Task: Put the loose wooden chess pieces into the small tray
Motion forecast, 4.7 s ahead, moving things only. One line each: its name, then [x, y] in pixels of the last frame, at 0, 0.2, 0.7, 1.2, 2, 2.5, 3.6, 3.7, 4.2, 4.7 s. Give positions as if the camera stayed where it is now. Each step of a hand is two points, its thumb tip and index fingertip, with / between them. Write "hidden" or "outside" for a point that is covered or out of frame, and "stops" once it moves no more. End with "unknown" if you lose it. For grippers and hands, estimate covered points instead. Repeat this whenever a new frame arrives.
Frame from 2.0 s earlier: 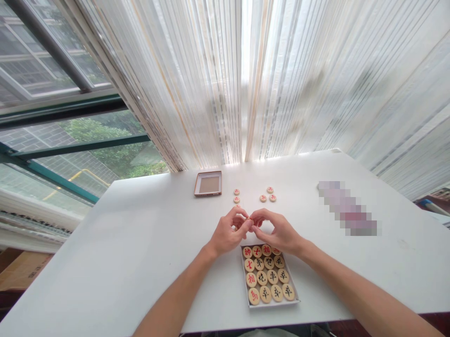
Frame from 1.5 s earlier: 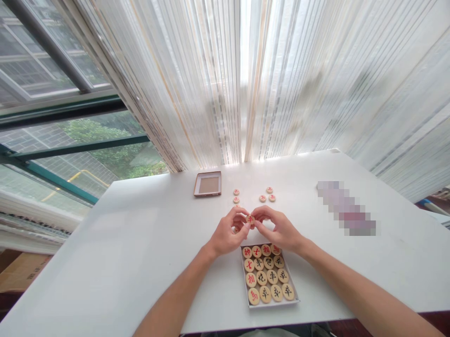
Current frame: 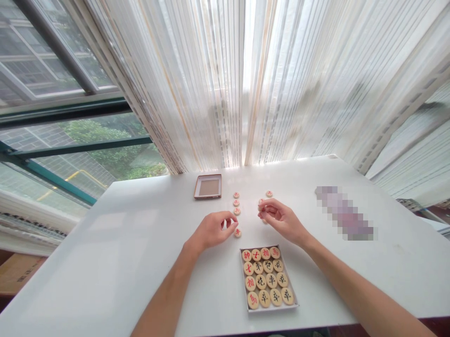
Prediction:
round wooden chess piece with red character: [261, 212] [260, 211] [264, 206] [260, 210] [249, 220] [250, 220] [250, 220] [249, 220] [250, 220] [257, 212]
round wooden chess piece with red character: [238, 232] [238, 233] [237, 223] stops
left hand: [235, 225]/[236, 225] [237, 233]/[237, 225] [236, 225]/[239, 219] [238, 224]/[238, 220] [247, 220]/[246, 217] [250, 225]/[248, 217] [250, 224]/[249, 219] [250, 222]/[248, 219] [251, 226]/[250, 218] [243, 224]/[245, 216]
right hand: [262, 213]/[261, 208] [261, 214]/[261, 210] [266, 205]/[263, 205] [262, 212]/[259, 209] [252, 224]/[250, 217] [254, 222]/[249, 217] [253, 224]/[251, 220] [253, 225]/[250, 221] [254, 223]/[251, 220] [259, 214]/[257, 212]

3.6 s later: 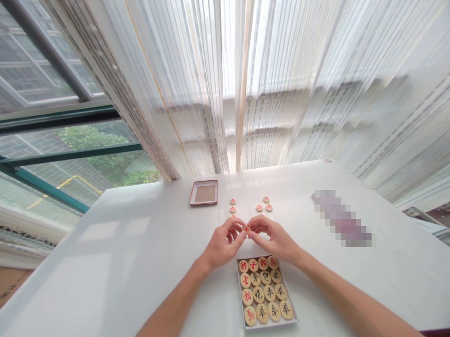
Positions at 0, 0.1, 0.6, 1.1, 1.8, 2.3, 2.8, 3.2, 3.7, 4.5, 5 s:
round wooden chess piece with red character: [247, 228] [246, 229] [246, 228] [254, 220] [261, 213] [260, 215] [261, 213] [262, 217] [268, 279] [257, 278] [256, 279]
left hand: [247, 232]/[246, 227] [246, 231]/[245, 228] [248, 235]/[246, 226] [240, 232]/[241, 224] [234, 233]/[233, 230] [233, 234]/[232, 230] [233, 234]/[231, 228] [234, 235]/[232, 229] [244, 240]/[241, 239] [256, 264]/[254, 257] [255, 264]/[253, 258]
right hand: [250, 233]/[247, 229] [249, 234]/[247, 230] [250, 231]/[248, 228] [256, 222]/[254, 220] [263, 213]/[261, 213] [260, 218]/[261, 216] [262, 216]/[262, 211] [266, 219]/[263, 216] [269, 282]/[270, 280] [259, 278]/[259, 284] [260, 277]/[259, 284]

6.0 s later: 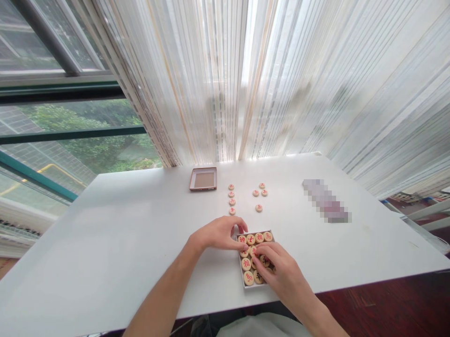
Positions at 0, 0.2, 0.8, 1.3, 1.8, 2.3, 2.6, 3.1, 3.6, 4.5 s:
round wooden chess piece with red character: [231, 187] [231, 187] [231, 187] [231, 187] [231, 187] [231, 187] [231, 187] [237, 189] [256, 194] [265, 184]
left hand: [245, 249]/[246, 234] [246, 250]/[246, 235] [245, 248]/[245, 236] [246, 229]/[243, 227] [227, 200]/[227, 200] [232, 193]/[231, 193] [235, 194]/[229, 193] [239, 192]/[237, 189] [260, 199]/[257, 197] [233, 192]/[237, 192]
right hand: [259, 258]/[255, 257] [265, 254]/[263, 253] [258, 256]/[252, 252] [266, 250]/[260, 246] [266, 186]/[263, 185] [266, 186]/[262, 186] [266, 185]/[263, 186] [267, 185]/[264, 185] [260, 194]/[258, 194] [267, 188]/[266, 182]

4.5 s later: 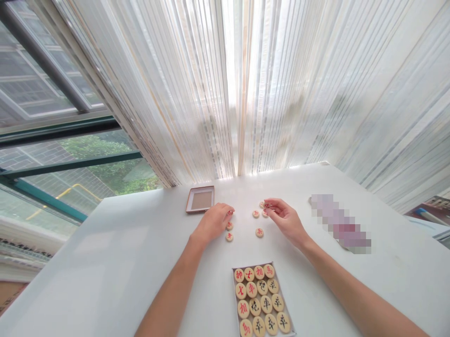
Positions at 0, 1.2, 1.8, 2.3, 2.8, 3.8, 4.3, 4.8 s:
round wooden chess piece with red character: [263, 205] [251, 216] [253, 216] [242, 212] [245, 214] [246, 212] [247, 212] [250, 214]
left hand: [230, 214]/[235, 213] [254, 219]/[253, 217] [255, 220]/[254, 216] [246, 208]/[243, 205] [248, 211]/[246, 209] [250, 216]/[247, 212] [250, 213]/[251, 209] [253, 213]/[252, 213]
right hand: [265, 209]/[264, 202] [256, 224]/[252, 215] [257, 222]/[253, 215] [271, 205]/[268, 198] [267, 212]/[260, 205] [269, 209]/[262, 204] stops

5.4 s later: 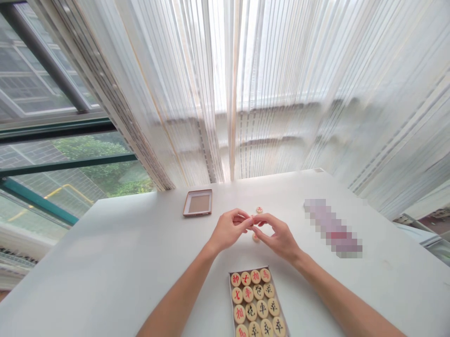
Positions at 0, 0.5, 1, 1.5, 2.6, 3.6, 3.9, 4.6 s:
round wooden chess piece with red character: [252, 220] [253, 219] [260, 214] [271, 276] [251, 314] stops
left hand: [255, 220]/[251, 221] [255, 220]/[258, 216] [233, 232]/[233, 233] [249, 281]/[251, 269] [248, 294]/[253, 272] [255, 318]/[257, 276] [254, 317]/[256, 273] [253, 312]/[256, 274]
right hand: [255, 227]/[253, 222] [257, 227]/[253, 216] [263, 218]/[260, 214] [273, 279]/[273, 272] [253, 310]/[258, 318] [277, 300]/[276, 303] [290, 278]/[292, 278] [260, 216]/[259, 216]

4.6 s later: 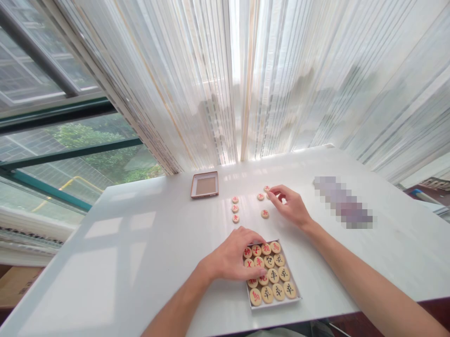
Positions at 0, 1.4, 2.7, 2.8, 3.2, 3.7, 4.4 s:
round wooden chess piece with red character: [235, 200] [235, 200] [254, 214] stops
left hand: [265, 278]/[267, 246] [234, 192]/[236, 189] [260, 220]/[256, 213] [259, 221]/[256, 213] [257, 219]/[255, 210] stops
right hand: [269, 194]/[268, 194] [281, 188]/[276, 186] [257, 213]/[256, 213] [258, 213]/[258, 214] [260, 212]/[260, 212] [259, 216]/[256, 211] [258, 216]/[256, 212]

